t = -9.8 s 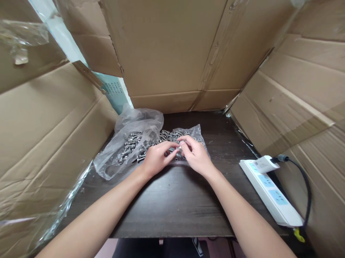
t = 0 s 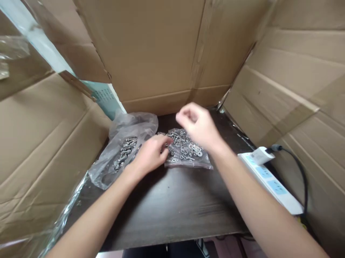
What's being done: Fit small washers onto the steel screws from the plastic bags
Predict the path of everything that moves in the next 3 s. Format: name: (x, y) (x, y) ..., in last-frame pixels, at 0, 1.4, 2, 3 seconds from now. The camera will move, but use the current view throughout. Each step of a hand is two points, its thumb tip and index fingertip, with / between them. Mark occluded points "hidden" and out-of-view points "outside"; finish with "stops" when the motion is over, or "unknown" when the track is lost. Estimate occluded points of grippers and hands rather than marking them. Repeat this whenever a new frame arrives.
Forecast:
left hand: (164, 146)/(171, 141) (169, 152)/(173, 144) (167, 153)/(171, 151) (168, 151)/(171, 150)

